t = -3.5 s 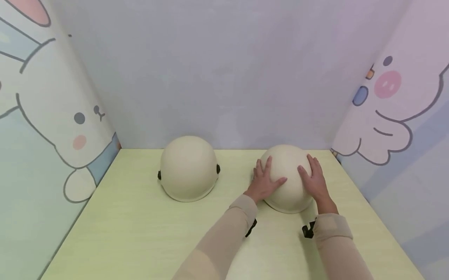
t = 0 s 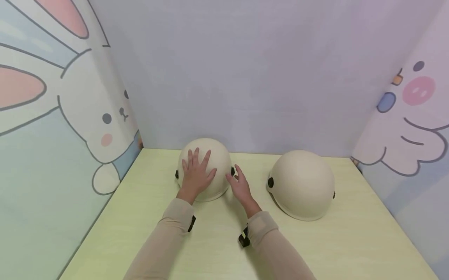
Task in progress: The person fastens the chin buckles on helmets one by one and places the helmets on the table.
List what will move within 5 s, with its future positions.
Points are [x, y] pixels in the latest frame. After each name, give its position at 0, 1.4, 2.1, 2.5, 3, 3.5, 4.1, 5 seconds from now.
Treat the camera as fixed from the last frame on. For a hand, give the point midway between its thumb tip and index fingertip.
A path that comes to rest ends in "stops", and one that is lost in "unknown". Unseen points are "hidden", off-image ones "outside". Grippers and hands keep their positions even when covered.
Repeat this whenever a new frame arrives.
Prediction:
cream helmet: [205, 170] [207, 168] [211, 164] [215, 161] [220, 161] [219, 162] [217, 159] [221, 160]
right hand: [231, 170] [229, 165] [231, 154] [229, 149] [224, 147] [221, 147] [225, 152] [226, 154]

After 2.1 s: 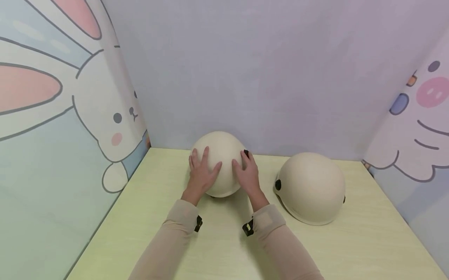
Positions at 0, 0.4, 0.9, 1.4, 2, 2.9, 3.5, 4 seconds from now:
cream helmet: [219, 164] [223, 162] [228, 162] [227, 163] [224, 160] [228, 160] [228, 163] [227, 168]
left hand: [213, 155] [212, 154] [209, 157] [207, 160] [212, 154] [217, 156] [216, 148] [219, 147]
right hand: [238, 155] [237, 150] [232, 148] [229, 148] [233, 153] [234, 154] [230, 163] [237, 167]

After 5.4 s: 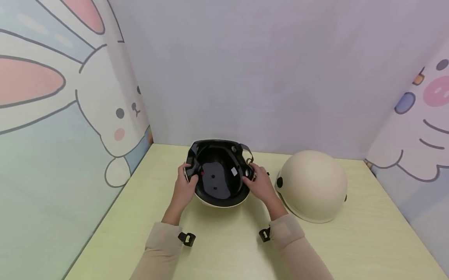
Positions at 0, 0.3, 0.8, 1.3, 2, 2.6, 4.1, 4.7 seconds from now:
left hand: [191, 170] [192, 176] [192, 173] [198, 169] [199, 173] [199, 175] [203, 175] [206, 172]
right hand: [246, 171] [248, 169] [248, 169] [259, 161] [263, 169] [264, 170] [259, 179] [255, 184]

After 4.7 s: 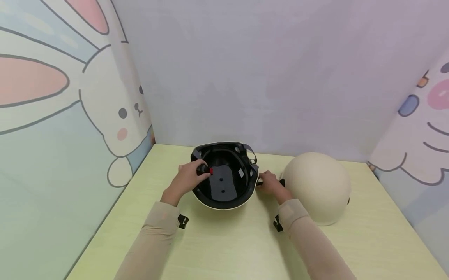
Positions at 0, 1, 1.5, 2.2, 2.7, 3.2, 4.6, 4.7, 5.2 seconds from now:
left hand: [208, 173] [208, 165] [207, 160] [211, 161] [213, 162] [215, 163] [217, 171] stops
right hand: [257, 185] [264, 174] [262, 163] [240, 161] [231, 166] [227, 169] [227, 170] [228, 170] [239, 167]

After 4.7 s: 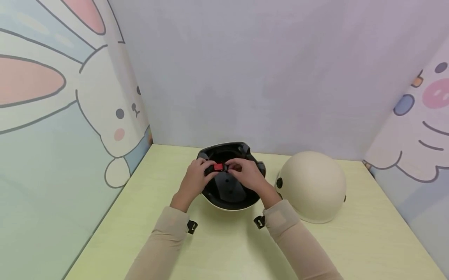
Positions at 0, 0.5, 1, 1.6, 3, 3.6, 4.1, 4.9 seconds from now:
cream helmet: [229, 177] [231, 178] [230, 178] [235, 175] [240, 179] [239, 180] [239, 180] [232, 184]
left hand: [215, 171] [214, 168] [207, 167] [213, 171] [219, 179] [218, 180] [222, 167] [250, 169]
right hand: [226, 169] [237, 166] [249, 161] [255, 152] [256, 150] [261, 158] [261, 158] [254, 162]

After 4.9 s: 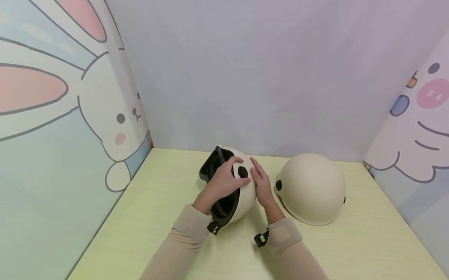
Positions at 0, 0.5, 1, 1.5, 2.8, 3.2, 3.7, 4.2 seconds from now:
cream helmet: [230, 185] [243, 180] [244, 179] [240, 180] [234, 180] [233, 181] [228, 185] [224, 183]
left hand: [247, 170] [243, 163] [230, 162] [223, 161] [225, 160] [223, 162] [220, 165] [213, 164]
right hand: [252, 163] [259, 155] [260, 153] [254, 152] [256, 159] [256, 162] [249, 164] unknown

